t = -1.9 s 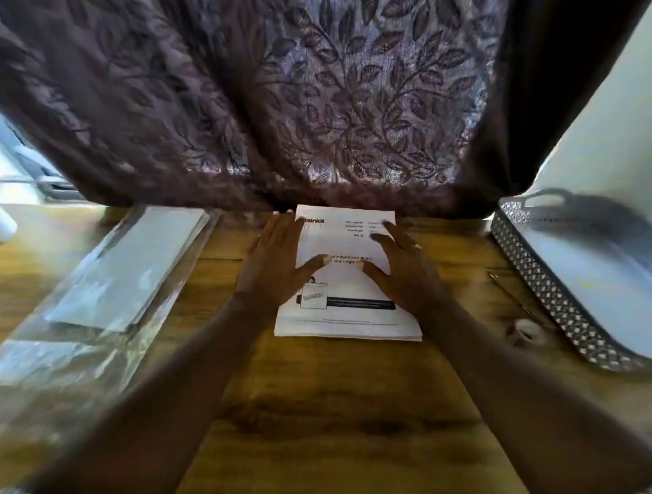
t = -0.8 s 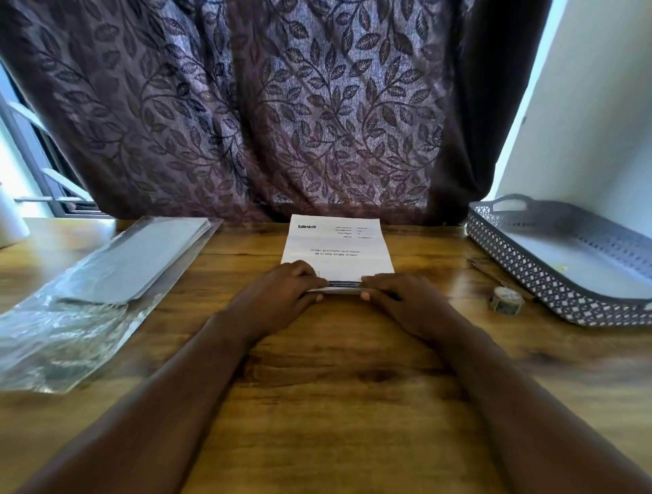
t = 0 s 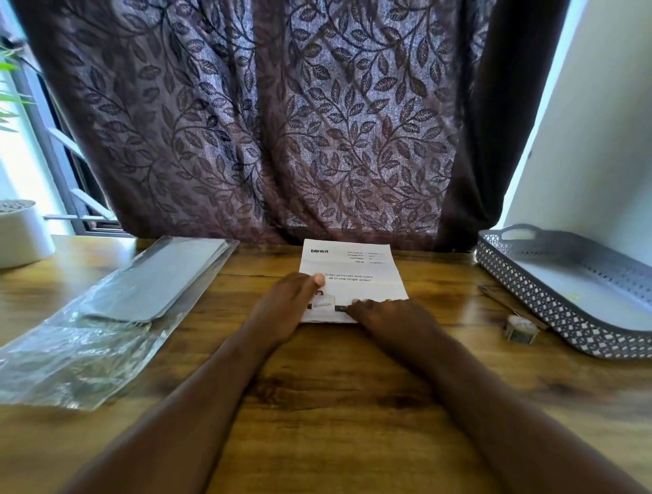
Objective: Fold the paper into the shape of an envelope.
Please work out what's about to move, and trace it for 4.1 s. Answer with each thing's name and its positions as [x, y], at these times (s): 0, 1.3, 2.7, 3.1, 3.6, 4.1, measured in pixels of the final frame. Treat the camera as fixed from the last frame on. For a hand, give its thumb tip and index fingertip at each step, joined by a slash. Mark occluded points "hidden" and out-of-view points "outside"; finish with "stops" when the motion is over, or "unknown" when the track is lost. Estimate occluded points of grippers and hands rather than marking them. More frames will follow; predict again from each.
white Blinkit printed sheet: [351, 278] [367, 347] [361, 343] [365, 341] [361, 336] [369, 338]
paper stack with WS 17 sheet: [351, 285] [368, 357] [281, 401] stops
left hand: [321, 275]/[324, 286] [309, 289]/[292, 268] [313, 292]/[304, 284] [312, 298]/[305, 275] [307, 274]/[302, 272] [310, 280]/[310, 266]
right hand: [362, 318]/[345, 298] [419, 297]/[419, 301] [408, 287]/[420, 305] [411, 276]/[419, 293] [407, 283]/[415, 285] [415, 280]/[411, 270]

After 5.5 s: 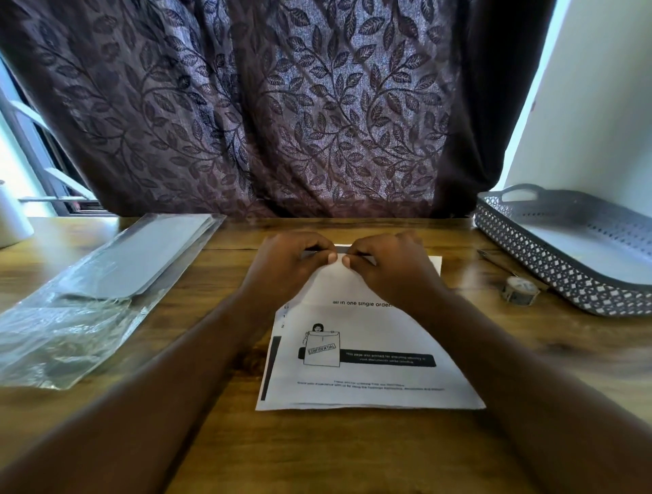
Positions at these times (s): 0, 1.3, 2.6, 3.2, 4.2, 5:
white Blinkit printed sheet: [357, 326] [334, 330] [353, 304] [364, 279] [360, 296] [351, 290]
left hand: [333, 255]/[336, 253] [343, 250]/[345, 250] [292, 237]/[293, 237] [308, 248]/[312, 240] [320, 256]/[325, 252] [309, 244]/[315, 244]
right hand: [344, 252]/[349, 259] [369, 254]/[370, 253] [401, 273]/[397, 254] [413, 250]/[412, 230] [386, 251]/[377, 251] [397, 257]/[408, 267]

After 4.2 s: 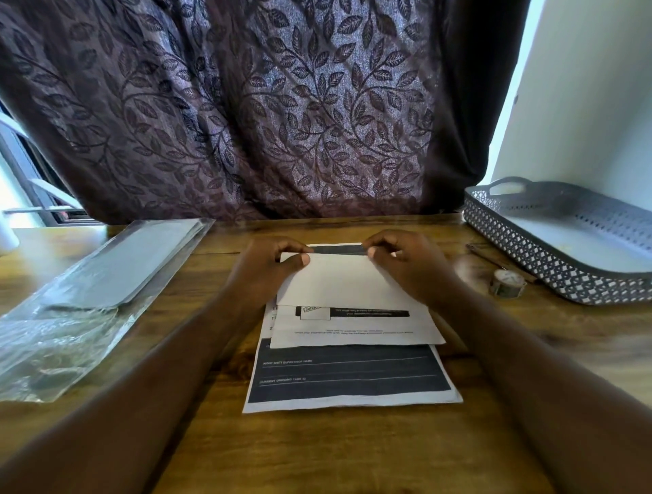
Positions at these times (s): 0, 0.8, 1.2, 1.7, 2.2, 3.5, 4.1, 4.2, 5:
white Blinkit printed sheet: [348, 295] [340, 290] [334, 283] [315, 288] [340, 270] [339, 234] [348, 229] [354, 225] [373, 225]
left hand: [307, 256]/[312, 252] [296, 246]/[301, 245] [283, 236]/[288, 226] [321, 249]/[321, 248] [281, 236]/[284, 237] [284, 238]/[291, 230] [304, 247]/[304, 234] [310, 247]/[308, 230] [325, 249]/[326, 225]
right hand: [372, 249]/[364, 249] [384, 254]/[396, 264] [385, 246]/[383, 250] [359, 245]/[359, 246] [397, 235]/[402, 239] [386, 250]/[380, 232] [392, 236]/[383, 232] [382, 238]/[373, 227] [405, 216]/[396, 212]

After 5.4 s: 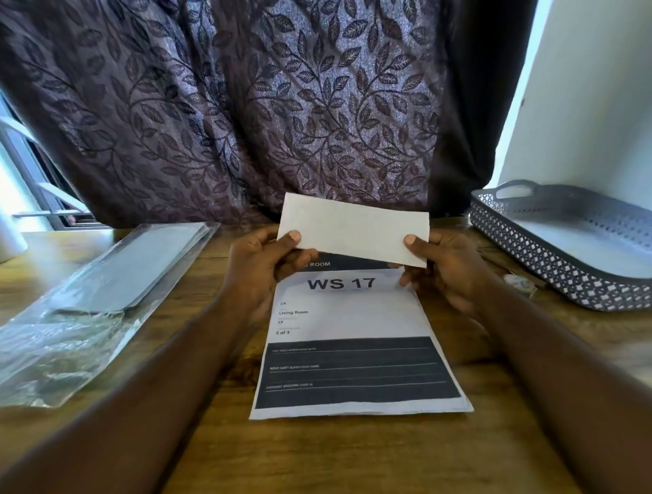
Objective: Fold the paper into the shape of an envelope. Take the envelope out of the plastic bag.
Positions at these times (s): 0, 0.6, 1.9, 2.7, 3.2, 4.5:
white Blinkit printed sheet: [354, 229] [298, 229] [342, 277] [331, 292] [347, 288] [347, 288]
clear plastic bag of envelopes: [104, 295] [104, 295] [104, 295] [104, 295] [97, 301] [78, 294]
left hand: [300, 234]/[302, 230] [328, 244]/[311, 221] [292, 259]/[292, 252] [286, 285]/[284, 271] [14, 369]/[58, 323] [10, 364]/outside
right hand: [408, 238]/[397, 240] [352, 255]/[344, 249] [395, 258]/[396, 251] [332, 264]/[327, 262] [84, 358]/[66, 344] [56, 333]/[54, 305]

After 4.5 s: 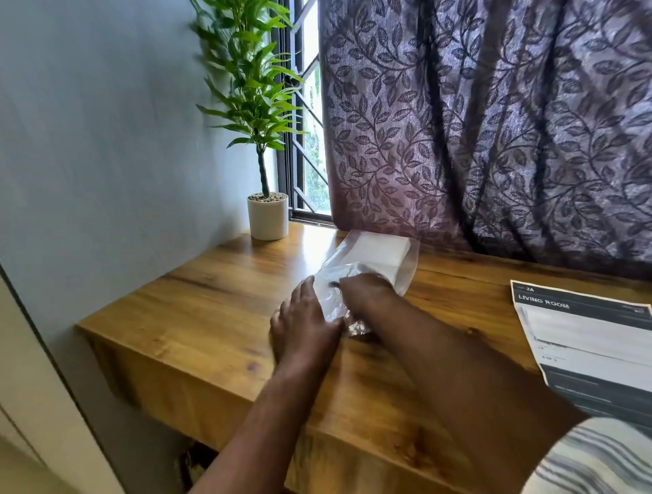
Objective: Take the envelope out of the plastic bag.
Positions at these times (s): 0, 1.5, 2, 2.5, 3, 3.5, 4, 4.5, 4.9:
white envelope: [372, 260] [431, 243] outside [589, 342] [549, 349] [558, 340] [552, 345] [544, 355] [539, 353]
left hand: [344, 315]/[310, 273] [353, 291]/[339, 268] [509, 193]/[503, 203] [577, 312]/[600, 285] [538, 323]/[543, 310] [519, 286]/[497, 301] [601, 297]/[598, 309] [601, 305]/[596, 316] [585, 305]/[578, 313]
right hand: [346, 302]/[337, 280] [476, 167]/[469, 162] outside outside [651, 322]/[651, 316] outside [645, 331]/[646, 300] outside/[650, 328] [646, 327]/[615, 331]

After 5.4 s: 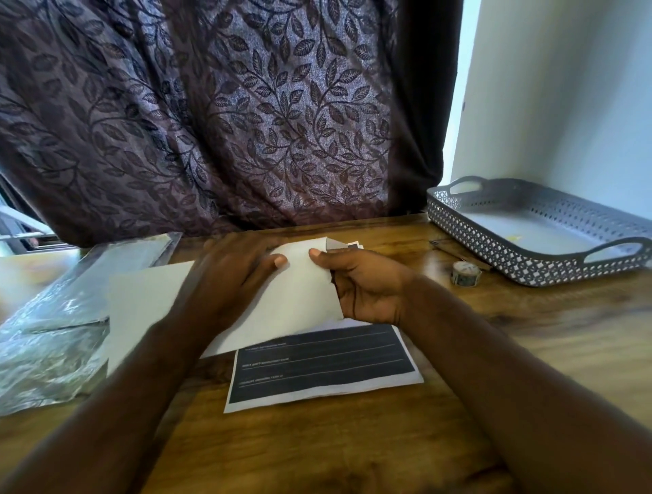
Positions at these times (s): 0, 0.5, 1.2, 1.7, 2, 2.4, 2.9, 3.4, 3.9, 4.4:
white Blinkit printed sheet: hidden hidden hidden [326, 288] [328, 288] [330, 285] [371, 214] [372, 216] [338, 240] hidden
white envelope: [236, 304] [255, 280] [255, 278] [225, 266] [221, 273] [220, 270] [216, 268] [215, 267] [226, 272] [233, 268]
left hand: [278, 253]/[281, 244] [301, 325]/[290, 231] [294, 311]/[294, 231] [255, 295]/[235, 209] [257, 300]/[239, 215] [258, 297]/[230, 214] [260, 293]/[219, 210] [261, 296]/[218, 210] [274, 308]/[241, 213] [277, 303]/[242, 212]
right hand: [310, 258]/[296, 265] [329, 239]/[314, 243] [320, 255]/[295, 253] [340, 269]/[344, 259] [338, 294]/[347, 261] [348, 289]/[356, 258] [411, 203]/[414, 201] [414, 200]/[415, 198] [366, 218]/[358, 216] [349, 234]/[334, 240]

